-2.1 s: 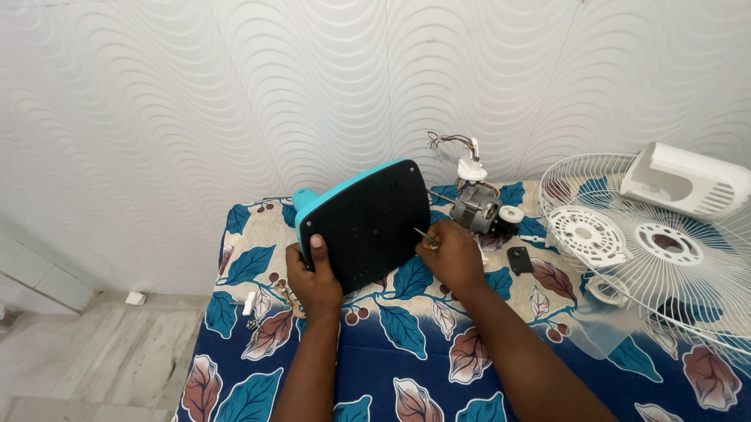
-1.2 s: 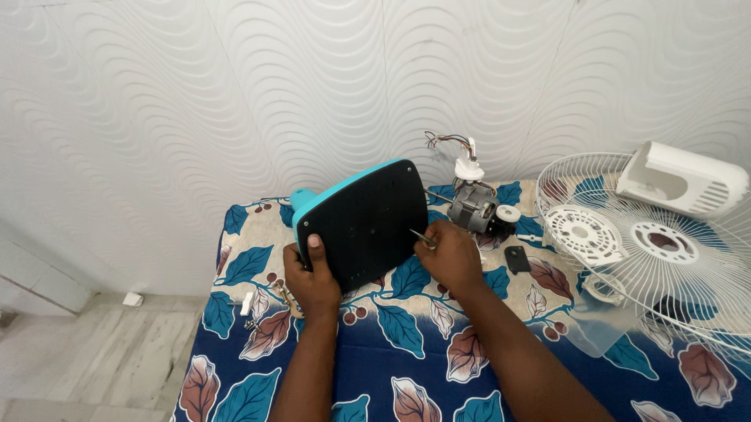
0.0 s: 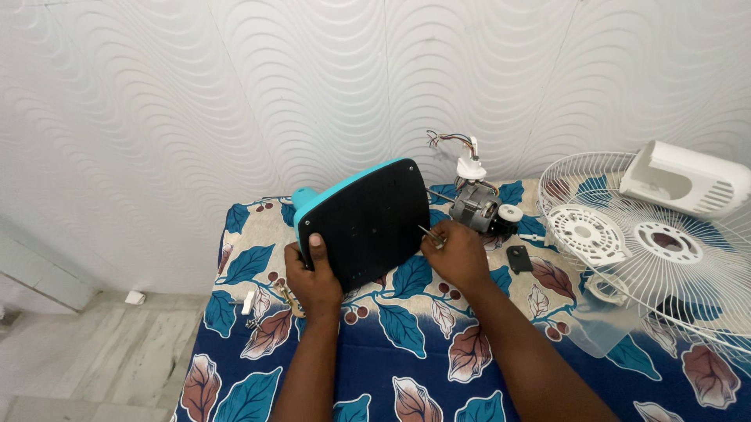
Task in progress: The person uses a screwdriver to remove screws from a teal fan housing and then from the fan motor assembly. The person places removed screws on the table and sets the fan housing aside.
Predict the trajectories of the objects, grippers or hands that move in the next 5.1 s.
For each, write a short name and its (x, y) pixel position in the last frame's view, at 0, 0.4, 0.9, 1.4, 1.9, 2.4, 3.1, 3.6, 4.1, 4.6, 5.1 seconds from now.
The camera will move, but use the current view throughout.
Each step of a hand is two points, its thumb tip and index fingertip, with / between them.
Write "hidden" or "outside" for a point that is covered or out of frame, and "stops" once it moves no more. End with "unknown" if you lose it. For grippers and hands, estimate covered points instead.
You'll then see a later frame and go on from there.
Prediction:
small silver screw: hidden hidden hidden hidden hidden hidden (404, 240) (401, 247) (402, 250) (394, 255) hidden
left hand: (315, 236)/(317, 250) (317, 236)/(318, 251) (316, 236)/(318, 250) (316, 235)/(317, 249) (316, 236)/(317, 249) (318, 238)/(298, 244) (402, 257)/(397, 237) (394, 259)/(398, 240) (398, 258)/(400, 248) (392, 260)/(391, 254) (325, 307)/(317, 302)
right hand: (424, 242)/(433, 235) (420, 246)/(431, 241) (421, 247)/(430, 240) (420, 245)/(431, 241) (425, 242)/(432, 234) (426, 230)/(427, 224) (415, 242)/(427, 230) (408, 250)/(423, 235) (409, 254)/(420, 237) (400, 255)/(404, 244) (399, 257)/(400, 251)

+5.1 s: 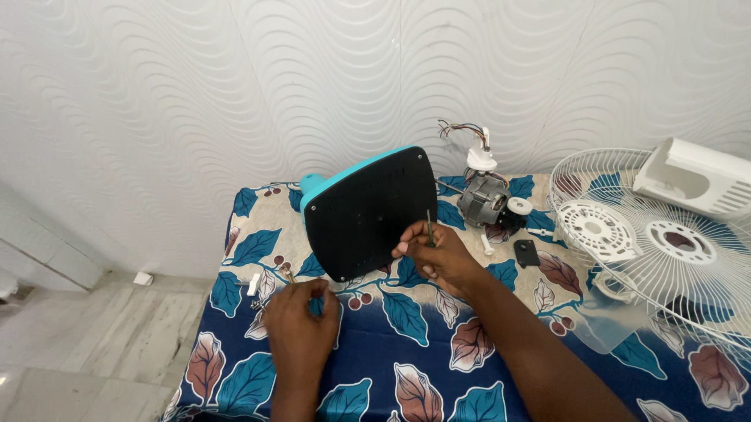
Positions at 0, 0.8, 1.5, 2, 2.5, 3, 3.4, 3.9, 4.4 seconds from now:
teal fan base with black bottom: (370, 209) (370, 209) (370, 209) (370, 209) (369, 209) (369, 209) (368, 208) (351, 198) (349, 195)
green-handled screwdriver: (429, 231) (430, 232) (431, 232) (429, 231) (436, 227) (440, 224) (438, 221) (413, 240) (392, 254)
tan switch strip: (289, 274) (289, 274) (291, 300) (287, 305) (277, 309) stops
left hand: (330, 291)/(322, 286) (278, 318)/(261, 304) (293, 302)/(278, 289) (262, 293)/(267, 286) (340, 244)/(305, 233) (323, 222)/(318, 215) (320, 226)/(325, 217) (318, 228)/(311, 211) (330, 229)/(316, 214)
right hand: (404, 246)/(405, 240) (405, 244)/(405, 241) (410, 238)/(408, 240) (410, 237)/(408, 239) (417, 233)/(417, 234) (424, 230)/(419, 230) (432, 228)/(421, 230) (407, 245)/(396, 237) (389, 262)/(385, 251)

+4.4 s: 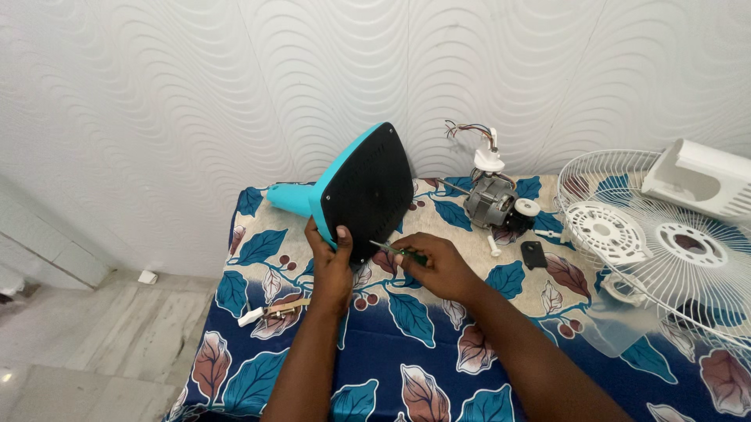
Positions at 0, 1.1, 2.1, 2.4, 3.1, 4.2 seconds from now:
left hand: (341, 226)/(326, 212) (357, 226)/(331, 206) stops

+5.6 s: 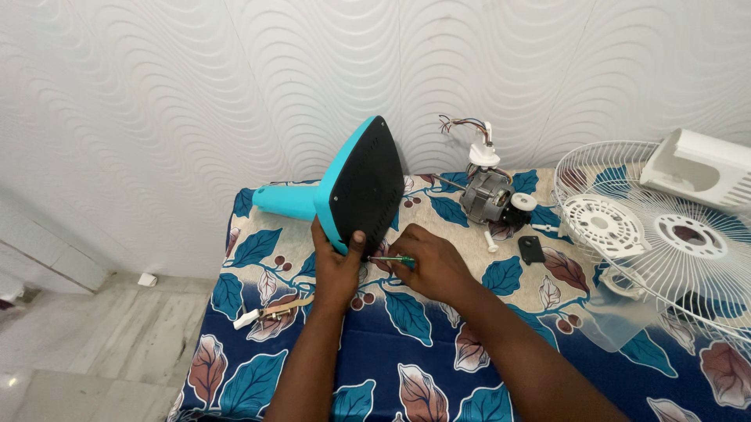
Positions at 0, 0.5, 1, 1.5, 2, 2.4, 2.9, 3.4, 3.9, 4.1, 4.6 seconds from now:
green-handled screwdriver: (397, 259) (397, 260) (396, 259) (399, 258) (395, 263) (395, 259) (395, 261) (398, 257) (402, 251) (403, 249) (408, 243)
small silver screw: (368, 258) hidden hidden hidden hidden hidden hidden (382, 257) (383, 249) (383, 248) (384, 242)
left hand: (362, 231)/(329, 208) (361, 230)/(332, 206) (363, 229)/(334, 207) (363, 230)/(335, 208) (369, 234)/(338, 208) (367, 233)/(338, 208) (366, 234)/(337, 208) (365, 230)/(336, 207) (363, 234)/(324, 212) (363, 235)/(316, 210) (378, 246)/(368, 235)
right hand: (394, 267)/(391, 257) (393, 269)/(391, 259) (391, 266)/(392, 257) (389, 263)/(391, 251) (386, 271)/(385, 256) (382, 265)/(388, 256) (384, 268)/(387, 256) (384, 266)/(388, 252) (391, 255)/(387, 249) (390, 254)/(389, 249) (394, 243)/(389, 242)

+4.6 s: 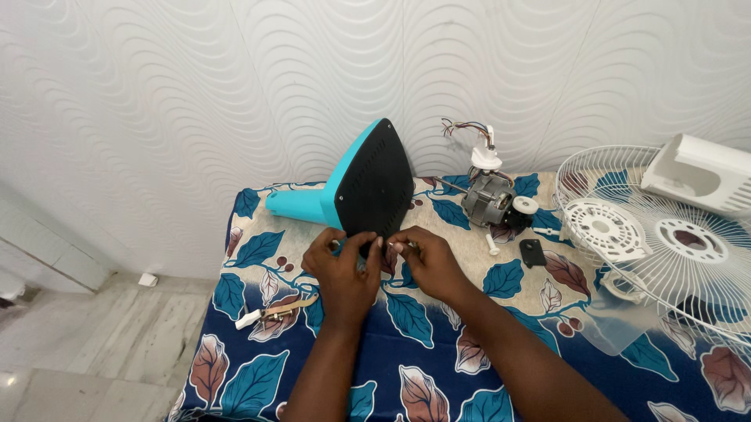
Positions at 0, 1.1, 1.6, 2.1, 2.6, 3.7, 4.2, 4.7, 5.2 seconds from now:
teal fan base with black bottom: (363, 188) (363, 188) (363, 188) (363, 188) (363, 188) (363, 193) (362, 207) (365, 207) (356, 204)
green-handled screwdriver: (410, 245) (412, 245) (413, 246) (413, 246) (415, 241) (415, 239) (432, 224) (435, 224) (429, 223)
left hand: (380, 247)/(370, 236) (304, 310)/(294, 309) (281, 314)/(265, 315) (283, 318)/(269, 321) (314, 293)/(296, 277) (352, 221)/(320, 203) (302, 218)/(295, 202) (302, 216)/(303, 214) (308, 214)/(292, 209)
right hand: (395, 245)/(390, 244) (394, 244)/(390, 242) (393, 245)/(391, 245) (393, 246)/(391, 243) (409, 249)/(395, 236) (399, 242)/(395, 228) (412, 224)/(416, 210) (418, 221)/(430, 199) (415, 223)/(438, 188)

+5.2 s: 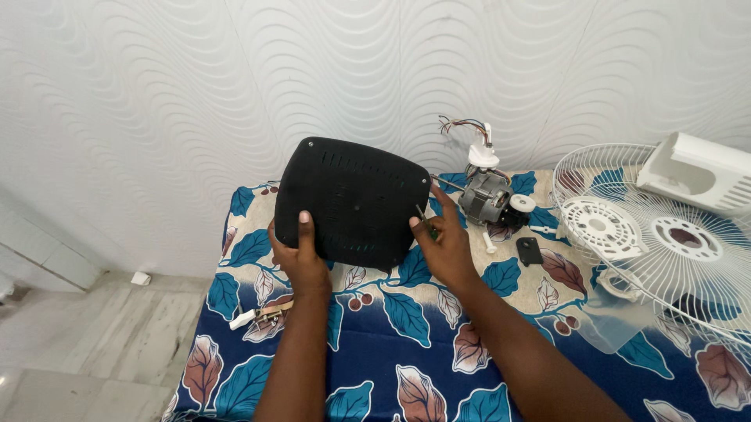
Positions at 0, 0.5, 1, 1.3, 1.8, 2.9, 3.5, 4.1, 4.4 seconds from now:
teal fan base with black bottom: (353, 203) (359, 199) (359, 191) (357, 194) (359, 191) (372, 186) (394, 187) (366, 185) (352, 187)
green-handled screwdriver: (427, 223) (430, 225) (426, 230) (434, 226) (436, 227) (416, 240) (410, 243) stops
left hand: (304, 213)/(288, 208) (328, 215)/(314, 203) (352, 226)/(327, 200) (352, 228)/(331, 203) (318, 218)/(323, 204) (333, 220)/(333, 204) (372, 227)/(358, 206) (360, 233)/(335, 207) (356, 232)/(327, 207)
right hand: (413, 223)/(436, 187) (415, 223)/(445, 179) (410, 228)/(444, 186) (419, 222)/(438, 201) (419, 220)/(426, 207) (402, 241)/(409, 249) (396, 247)/(404, 251) (405, 252)/(395, 239) (407, 257)/(391, 235)

